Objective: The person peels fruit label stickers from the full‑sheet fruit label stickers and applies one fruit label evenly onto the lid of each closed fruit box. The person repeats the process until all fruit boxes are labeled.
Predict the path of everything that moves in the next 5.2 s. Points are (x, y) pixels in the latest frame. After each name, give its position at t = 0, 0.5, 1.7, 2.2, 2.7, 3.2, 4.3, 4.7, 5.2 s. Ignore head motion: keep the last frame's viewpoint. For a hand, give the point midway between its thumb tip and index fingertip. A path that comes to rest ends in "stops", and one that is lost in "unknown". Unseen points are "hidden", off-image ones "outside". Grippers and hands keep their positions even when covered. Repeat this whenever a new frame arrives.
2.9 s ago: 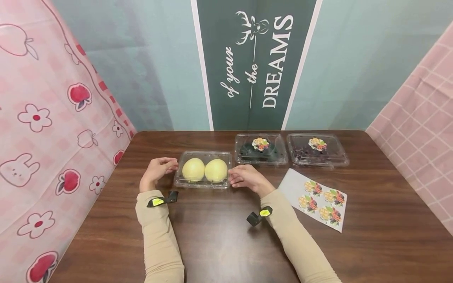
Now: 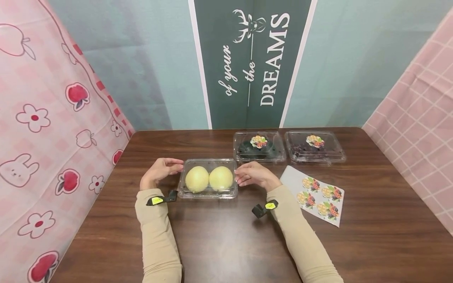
clear plastic box with two yellow pears: (208, 178) (214, 183) (236, 184) (241, 185) (248, 185) (255, 184) (261, 185) stops
left hand: (186, 166) (190, 171) (212, 172) (216, 172) (222, 172) (229, 172) (235, 171) stops
right hand: (239, 176) (245, 179) (269, 180) (274, 179) (279, 179) (287, 178) (293, 178) (296, 176) (304, 174)

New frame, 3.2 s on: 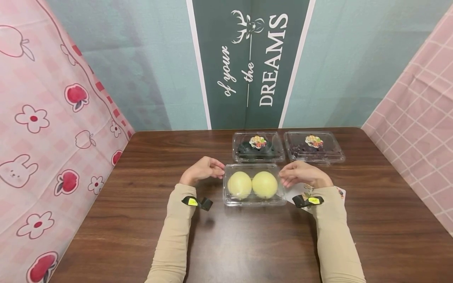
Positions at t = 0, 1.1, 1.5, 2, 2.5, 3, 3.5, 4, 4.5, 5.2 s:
white sheet of fruit label stickers: (301, 193) (301, 193) (301, 193) (301, 193) (315, 194) (317, 194) (320, 195) (324, 195) (326, 192) (320, 169)
colorful fruit label sticker: (306, 200) (306, 200) (306, 200) (306, 200) (306, 200) (317, 200) (318, 200) (320, 199) (318, 196) (308, 175)
left hand: (228, 172) (234, 172) (234, 171) (234, 168) stops
right hand: (285, 178) (292, 179) (295, 177) (303, 175) (322, 182) (329, 187) (332, 188) (339, 182) (340, 173) (339, 155)

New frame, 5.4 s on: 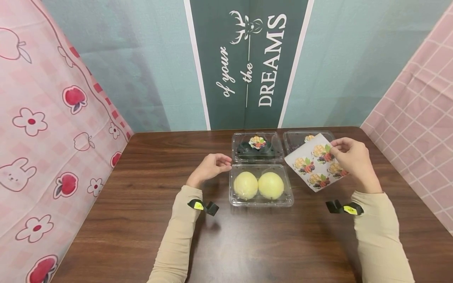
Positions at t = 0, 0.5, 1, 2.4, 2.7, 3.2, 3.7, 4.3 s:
white sheet of fruit label stickers: (316, 163) (310, 154) (302, 150) (286, 158) (288, 155) (286, 160) (284, 160) (286, 157)
colorful fruit label sticker: (304, 166) (295, 152) (287, 148) (273, 148) (276, 147) (272, 153) (269, 155) (269, 157)
left hand: (235, 166) (240, 163) (253, 157) (267, 153) (264, 148) (269, 148) stops
right hand: (339, 148) (336, 143) (328, 142) (297, 150) (298, 149) (293, 154) (289, 157) (289, 156)

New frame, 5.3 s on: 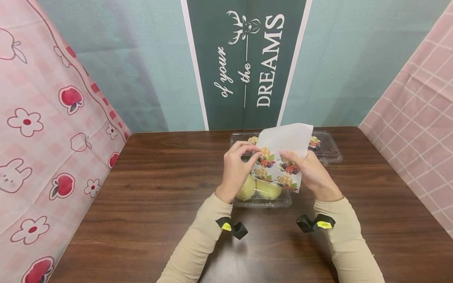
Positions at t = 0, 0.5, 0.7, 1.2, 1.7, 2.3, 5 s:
white sheet of fruit label stickers: (281, 158) (279, 164) (280, 164) (282, 164) (284, 162) (285, 162) (336, 162)
colorful fruit label sticker: (265, 158) (265, 159) (266, 159) (268, 160) (270, 160) (271, 160) (258, 145)
right hand: (286, 154) (285, 153) (285, 153) (289, 151) (290, 151) (292, 151) (349, 157)

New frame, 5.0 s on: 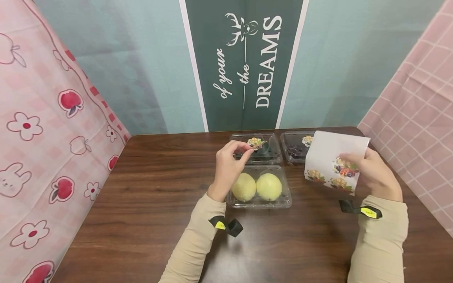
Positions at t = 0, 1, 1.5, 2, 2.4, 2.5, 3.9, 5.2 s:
white sheet of fruit label stickers: (335, 162) (315, 193) (330, 194) stops
colorful fruit label sticker: (258, 146) (257, 146) (255, 150) (255, 153) (255, 155) (255, 154) (256, 160) (258, 164)
left hand: (256, 150) (255, 151) (252, 155) (251, 155) (252, 156) (252, 156) (254, 157) (246, 156)
right hand: (348, 157) (329, 182) (328, 173) (300, 166) (286, 164) (284, 163) (270, 162) (273, 165)

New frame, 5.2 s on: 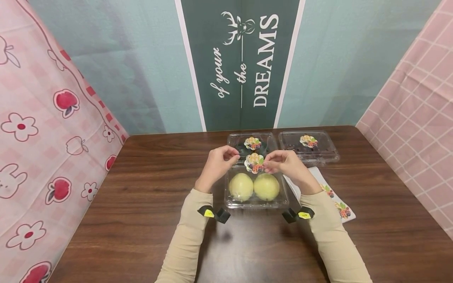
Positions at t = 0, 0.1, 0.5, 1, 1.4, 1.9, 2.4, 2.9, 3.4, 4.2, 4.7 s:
colorful fruit label sticker: (255, 164) (255, 164) (255, 171) (254, 174) (253, 177) (254, 179) stops
left hand: (243, 156) (242, 157) (232, 163) (232, 167) stops
right hand: (270, 165) (270, 166) (269, 171) (268, 174) (268, 177) (267, 178) (269, 179) stops

